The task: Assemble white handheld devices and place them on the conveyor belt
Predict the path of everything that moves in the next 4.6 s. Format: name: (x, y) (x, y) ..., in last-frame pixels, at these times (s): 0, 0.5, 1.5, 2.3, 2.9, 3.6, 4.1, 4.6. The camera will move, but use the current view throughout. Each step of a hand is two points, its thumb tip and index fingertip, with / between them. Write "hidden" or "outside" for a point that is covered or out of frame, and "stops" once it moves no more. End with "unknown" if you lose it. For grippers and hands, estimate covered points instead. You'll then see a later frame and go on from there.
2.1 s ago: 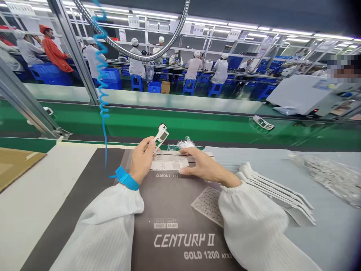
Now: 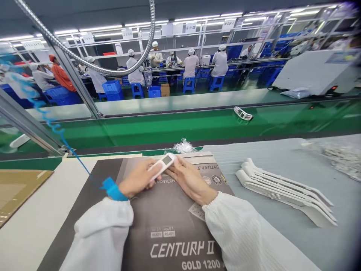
white handheld device body with green circuit board: (162, 165) (123, 133) (67, 136) stops
white plastic device cover: (162, 166) (123, 133) (67, 136) stops
left hand: (162, 164)/(163, 168) (124, 141)/(122, 135) (150, 164)/(151, 158) stops
right hand: (174, 157)/(171, 156) (172, 158)/(171, 157) (169, 164)/(170, 158) stops

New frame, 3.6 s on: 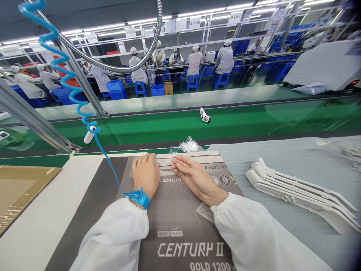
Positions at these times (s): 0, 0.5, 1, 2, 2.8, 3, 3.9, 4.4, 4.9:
white handheld device body with green circuit board: (205, 115) (205, 115) (205, 115) (174, 115) (171, 162) (171, 167) (144, 149) stops
white plastic device cover: hidden hidden hidden hidden hidden hidden hidden (290, 191) (298, 200)
left hand: (157, 163)/(156, 155) (157, 163)/(156, 156) (157, 162)/(156, 157) (155, 164)/(158, 159) (169, 163)/(172, 165) (170, 166)/(171, 166) (148, 148)/(153, 155) (150, 147)/(155, 155) (154, 149)/(156, 153)
right hand: (176, 163)/(177, 158) (176, 163)/(176, 157) (175, 163)/(177, 158) (177, 122)/(178, 120) (186, 146)/(182, 145) (186, 158)/(185, 155) (204, 144)/(204, 146) (295, 192)/(299, 197) (315, 210)/(317, 210)

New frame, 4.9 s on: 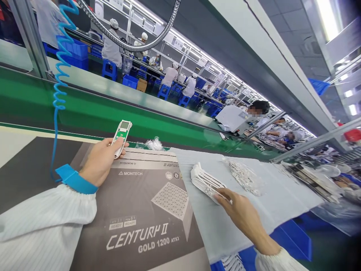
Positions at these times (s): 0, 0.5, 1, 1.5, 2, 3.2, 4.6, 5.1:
white handheld device body with green circuit board: (121, 137) (126, 140) (128, 140) (130, 133) (153, 148) (158, 152) (98, 111) (89, 110)
white plastic device cover: (211, 189) (187, 162) (154, 151) (149, 149) (156, 151) (159, 154) (98, 111) (89, 110)
left hand: (126, 139)/(126, 144) (133, 142)/(133, 144) (136, 148)/(127, 151) (123, 135)/(124, 142) (145, 157)/(145, 151) (148, 165)/(147, 152) (88, 116)/(85, 111) (93, 132)/(86, 125)
right hand: (217, 194)/(217, 195) (194, 167)/(191, 165) (149, 160)/(149, 148) (153, 155)/(151, 147) (158, 151)/(153, 147) (165, 146)/(158, 148) (157, 148)/(153, 149) (153, 152)/(152, 149)

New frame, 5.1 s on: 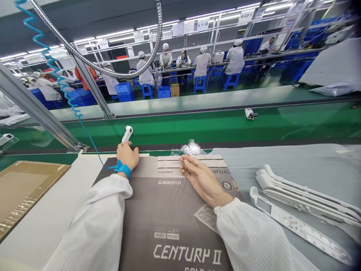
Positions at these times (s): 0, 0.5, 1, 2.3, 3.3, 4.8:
left hand: (136, 149)/(131, 144) (159, 162)/(160, 158) (159, 162)/(160, 158) (159, 162)/(161, 157) (159, 162)/(160, 157) (156, 162)/(160, 161)
right hand: (184, 160)/(183, 157) (181, 166)/(182, 158) stops

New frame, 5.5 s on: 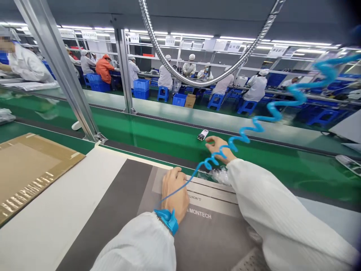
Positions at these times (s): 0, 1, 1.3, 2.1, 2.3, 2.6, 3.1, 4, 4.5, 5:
white handheld device body with green circuit board: (203, 135) (207, 178) (194, 171) (191, 171) (195, 175) (202, 174) (216, 186) (223, 200) (227, 200) (170, 140)
white plastic device cover: hidden hidden hidden outside outside (253, 215) (254, 215) (272, 236) (255, 217) (172, 141)
left hand: (182, 181)/(188, 181) (217, 201)/(217, 197) (202, 189)/(203, 190) (212, 191)/(203, 189) (218, 194)/(207, 188) (209, 186)/(206, 179) (216, 198)/(212, 187) (231, 210)/(222, 187) (207, 195)/(204, 189) (164, 149)/(164, 140)

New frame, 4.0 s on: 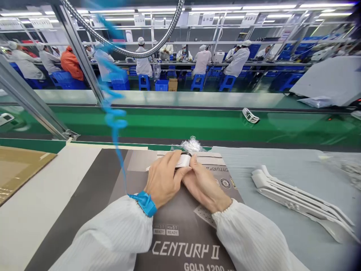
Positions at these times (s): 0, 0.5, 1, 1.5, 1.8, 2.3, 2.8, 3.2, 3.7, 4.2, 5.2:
white handheld device body with green circuit board: (179, 160) (181, 158) (138, 122) (127, 123) stops
white plastic device cover: (179, 163) (181, 158) (138, 122) (127, 123) stops
white handheld device body with green circuit board: (250, 116) (250, 116) (250, 116) (250, 116) (250, 116) (250, 116) (250, 116) (250, 116) (250, 116) (250, 116) (173, 120)
left hand: (188, 167)/(183, 151) (171, 161)/(172, 158) (138, 133)/(137, 125) (158, 159)/(157, 152) (160, 158)/(160, 155) (160, 159)/(160, 156) (160, 159)/(160, 154) (160, 158)/(161, 154) (160, 158)/(161, 153) (160, 158)/(161, 153) (157, 148)/(154, 138)
right hand: (190, 151)/(179, 154) (196, 147)/(189, 149) (190, 150)/(186, 149) (183, 159)/(185, 150) (182, 164)/(184, 151) (182, 164)/(184, 152) (182, 163)/(183, 153) (183, 163)/(183, 153) (182, 163)/(183, 153) (183, 163)/(183, 154) (183, 112)/(181, 109)

